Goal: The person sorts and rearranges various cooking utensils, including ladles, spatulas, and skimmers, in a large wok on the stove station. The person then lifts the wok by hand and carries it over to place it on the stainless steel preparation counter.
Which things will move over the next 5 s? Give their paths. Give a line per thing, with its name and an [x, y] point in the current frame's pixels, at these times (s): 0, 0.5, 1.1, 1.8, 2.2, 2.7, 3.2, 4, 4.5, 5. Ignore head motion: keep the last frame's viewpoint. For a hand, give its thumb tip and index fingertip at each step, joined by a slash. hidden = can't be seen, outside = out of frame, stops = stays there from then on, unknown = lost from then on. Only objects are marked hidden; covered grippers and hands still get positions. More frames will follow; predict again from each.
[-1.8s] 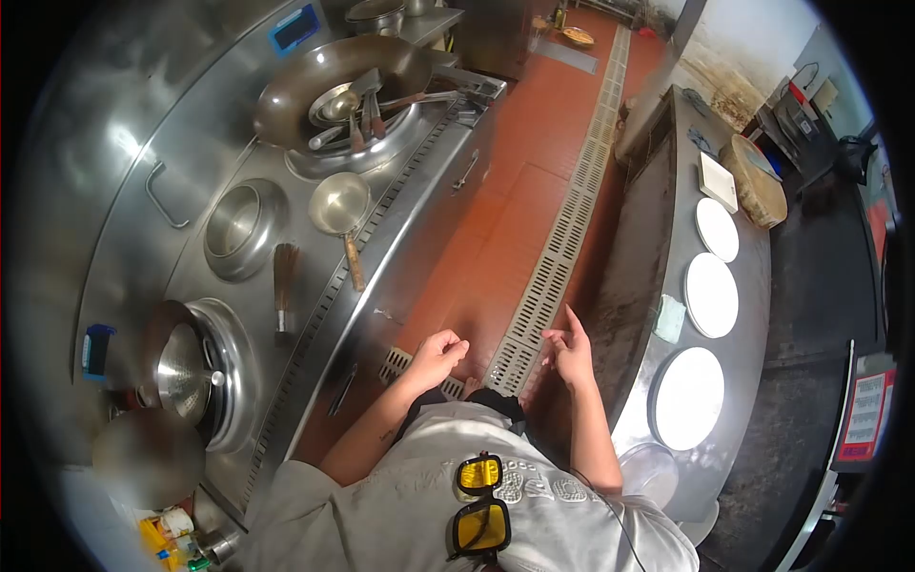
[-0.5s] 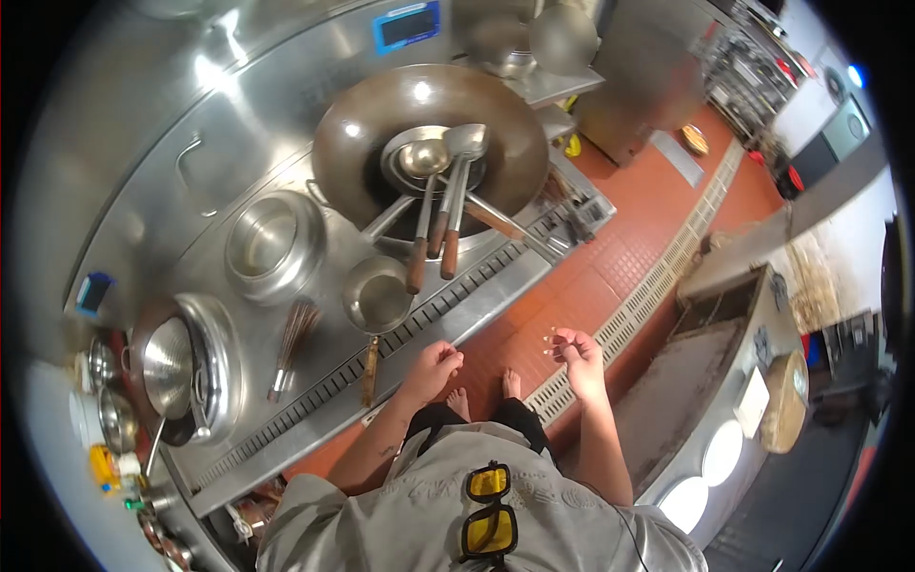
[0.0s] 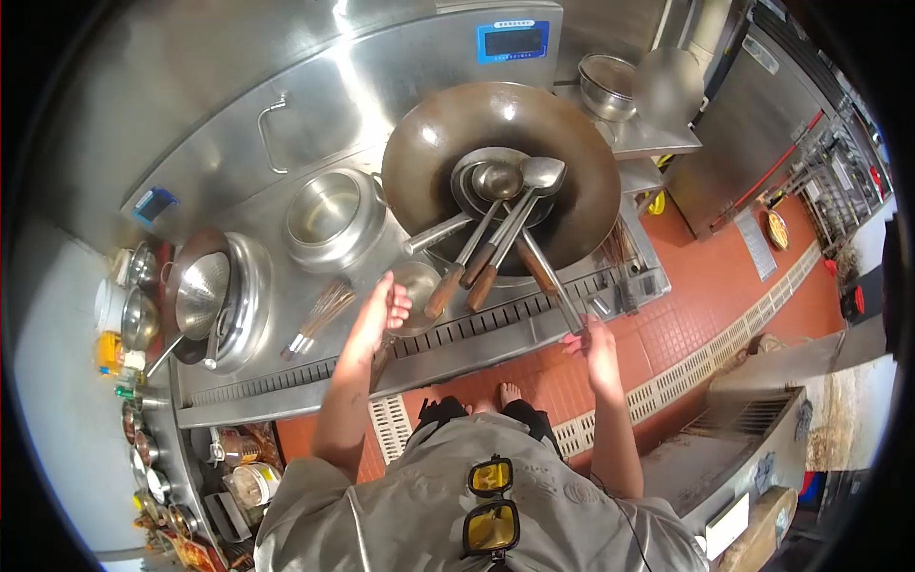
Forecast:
perforated steel skimmer: [475, 204] [474, 205] [477, 200] [475, 208] [465, 211] [462, 207] [458, 207] [460, 213] stops
long all-steel ladle: [536, 253] [543, 254] [546, 246] [567, 245] stops
left hand: [387, 274]/[403, 293] [420, 238]/[419, 257] [429, 225]/[436, 249] [458, 249]/[462, 265] [451, 248]/[453, 265] [445, 242]/[444, 260] [440, 242]/[443, 263] [454, 258]/[456, 272] [463, 254]/[470, 271] [449, 258]/[455, 277]
right hand: [596, 317]/[577, 322] [586, 309]/[568, 317] [590, 306]/[572, 315] [515, 292]/[490, 300] [511, 282]/[488, 284] [531, 285]/[516, 297] [579, 267]/[567, 280] [575, 272]/[564, 281] [576, 274]/[566, 286] [584, 270]/[573, 281]

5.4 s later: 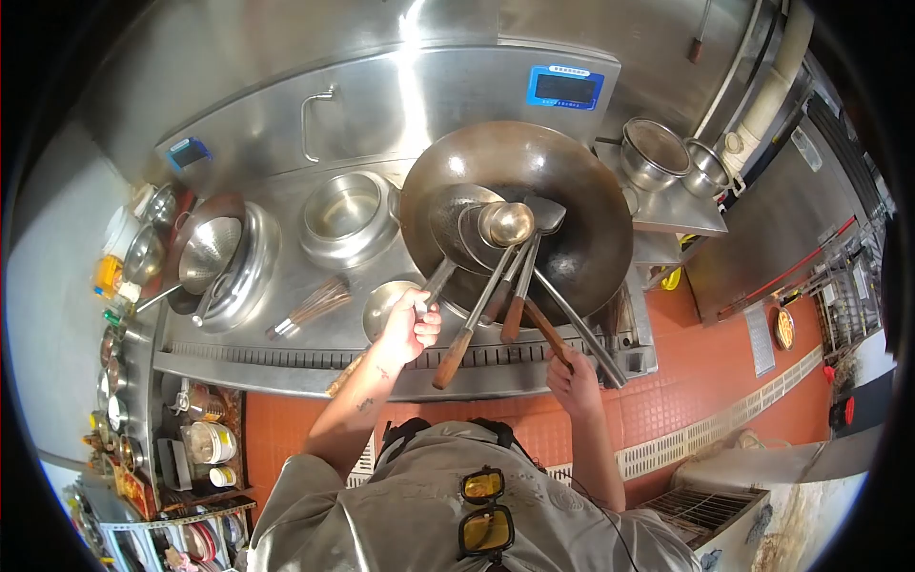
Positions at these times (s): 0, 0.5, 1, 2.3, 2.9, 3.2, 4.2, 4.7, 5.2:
perforated steel skimmer: [453, 240] [448, 214] [420, 191] [449, 198] [340, 211] [239, 232] [195, 267] [208, 262] [209, 254]
left hand: [425, 293]/[429, 307] [422, 291]/[421, 302] [397, 275]/[400, 286] [355, 362]/[368, 373] [249, 399]/[259, 408] [184, 387]/[192, 391] [150, 330]/[155, 332] [149, 313]/[151, 319] [158, 333]/[158, 344]
right hand: [570, 346]/[553, 356] [567, 343]/[552, 352] [563, 343]/[548, 353] [442, 438]/[436, 444] [309, 425]/[305, 422] [223, 392]/[224, 396] [159, 345]/[166, 349] [156, 363]/[167, 359] [199, 393]/[205, 391]

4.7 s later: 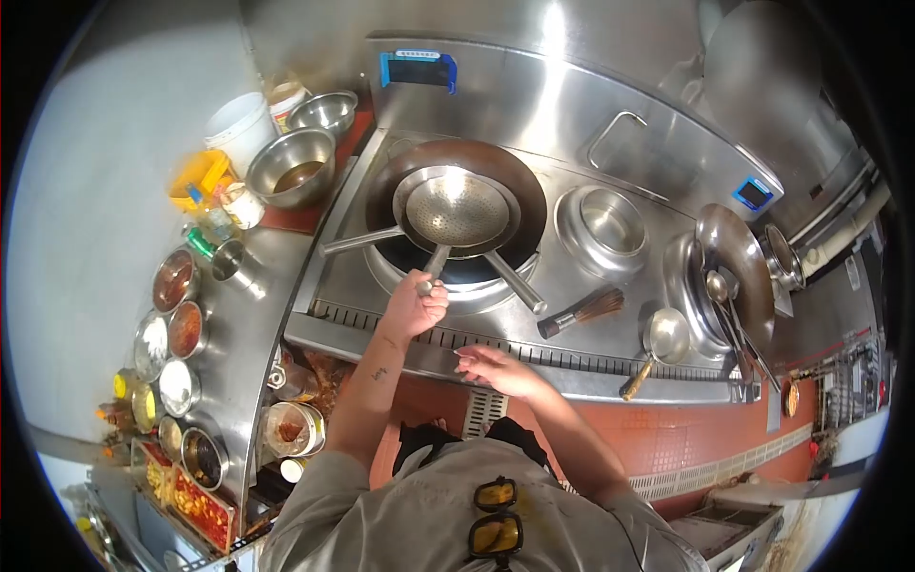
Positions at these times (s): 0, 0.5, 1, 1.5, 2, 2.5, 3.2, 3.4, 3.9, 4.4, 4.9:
steel ladle with wooden handle: [726, 313] [726, 313] [726, 313] [726, 313] [726, 313] [726, 313] [731, 323] [732, 323] [744, 324] [758, 325] [759, 331]
steel spatula with wooden handle: [736, 315] [736, 315] [736, 315] [736, 315] [736, 315] [736, 315] [736, 315] [736, 315] [736, 315] [750, 319] [756, 326]
left hand: [425, 273]/[435, 284] [421, 307]/[431, 326] [569, 412]/[566, 415] [657, 458]/[656, 460] [692, 440]/[689, 442] [726, 401]/[724, 403] [755, 373]/[744, 374] [756, 375]/[746, 370] [772, 365]/[760, 369] [788, 359]/[776, 366] [774, 354]/[770, 363]
right hand: [464, 362]/[458, 354] [549, 407]/[540, 403] [614, 461]/[606, 462] [671, 522]/[669, 520] [699, 507]/[698, 505] [735, 448]/[732, 447] [770, 374]/[767, 377] stops

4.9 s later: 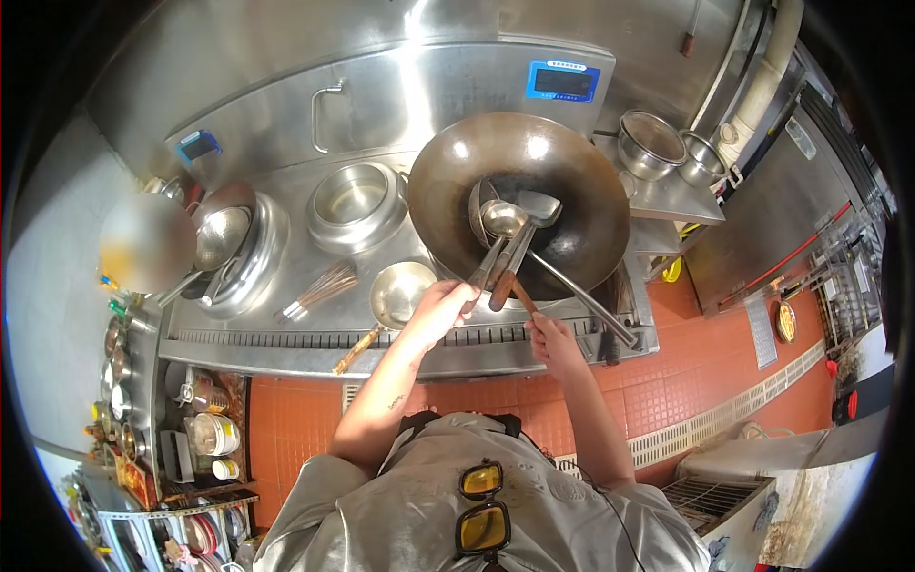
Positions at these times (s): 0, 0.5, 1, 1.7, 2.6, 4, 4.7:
wire mesh skimmer with wooden handle: [492, 252] [486, 247] [443, 244] [435, 240] [428, 229] [244, 230] [222, 218]
left hand: [473, 287]/[470, 304] [460, 287]/[470, 303] [474, 304]/[475, 316] [449, 318]/[464, 334] [408, 360]/[417, 367] [250, 415]/[253, 412] [227, 369]/[230, 370]
right hand: [539, 315]/[533, 329] [536, 316]/[527, 328] [504, 324]/[497, 332] [475, 333]/[474, 341] [425, 335]/[427, 341] [251, 296]/[260, 301] [241, 236]/[239, 230]

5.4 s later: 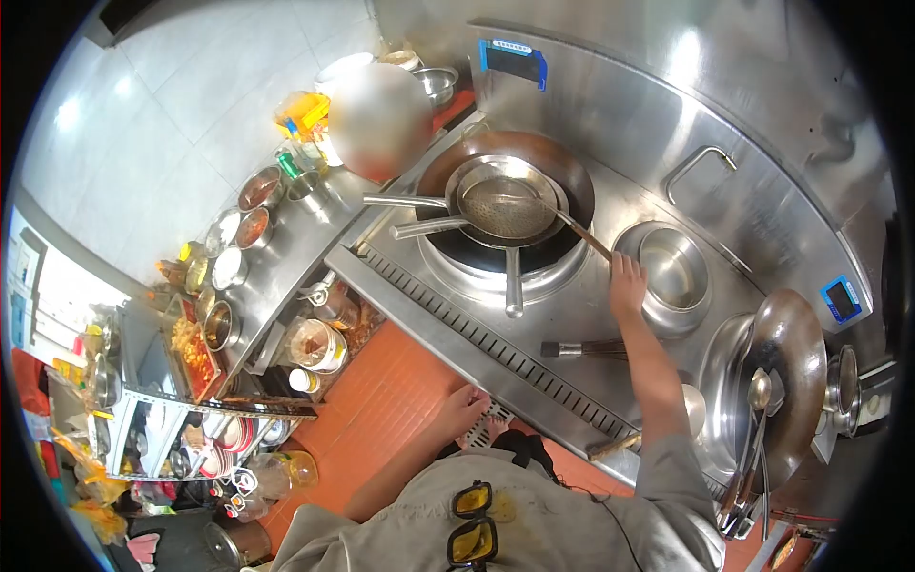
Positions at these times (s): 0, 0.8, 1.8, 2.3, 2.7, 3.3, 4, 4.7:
left hand: [486, 403]/[487, 400] [463, 422]/[465, 420] [566, 515]/[557, 518] [600, 568]/[588, 569] [628, 563]/[619, 565] [723, 500]/[713, 510] [741, 506]/[736, 505] [743, 520]/[743, 513]
right hand: [615, 267]/[618, 256] [585, 399]/[592, 391] outside outside outside [696, 570]/[695, 567] [736, 520]/[735, 516] [747, 533]/[745, 529]

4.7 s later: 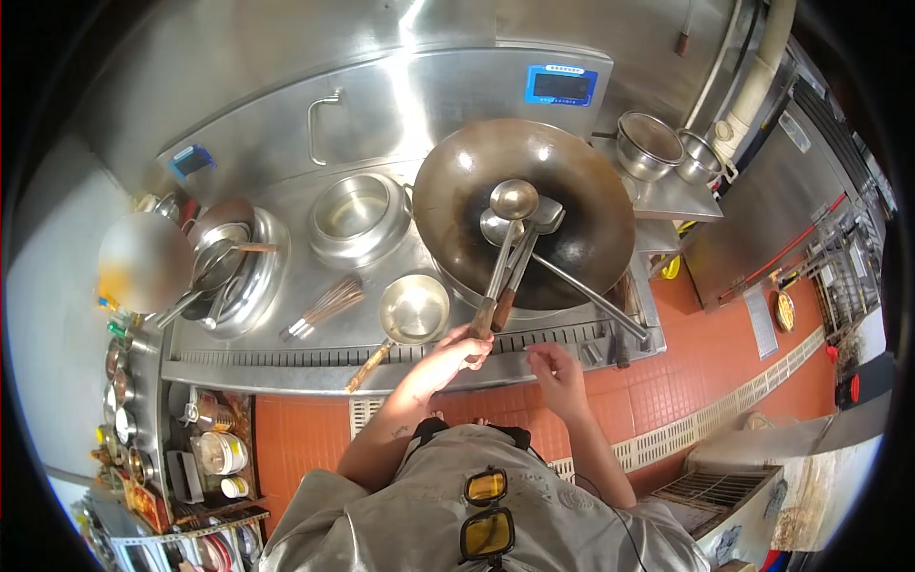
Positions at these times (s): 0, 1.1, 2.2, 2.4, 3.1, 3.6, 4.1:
wire mesh skimmer with wooden handle: [227, 252] [227, 252] [227, 252] [227, 252] [214, 248] [209, 226] [204, 223]
steel ladle with wooden handle: [505, 249] [367, 276] [192, 311] [181, 297] [162, 291] [168, 294] [185, 299]
left hand: [485, 348]/[491, 340] [343, 424]/[354, 406] [188, 399]/[193, 390] [177, 375]/[181, 370] [159, 343]/[165, 340] [161, 342]/[167, 341] [177, 341]/[183, 339]
right hand: [536, 356]/[531, 354] [353, 401]/[346, 397] [211, 361]/[218, 368] [236, 294]/[243, 278] [245, 262]/[259, 259] [238, 253]/[253, 256] [238, 252]/[254, 254]

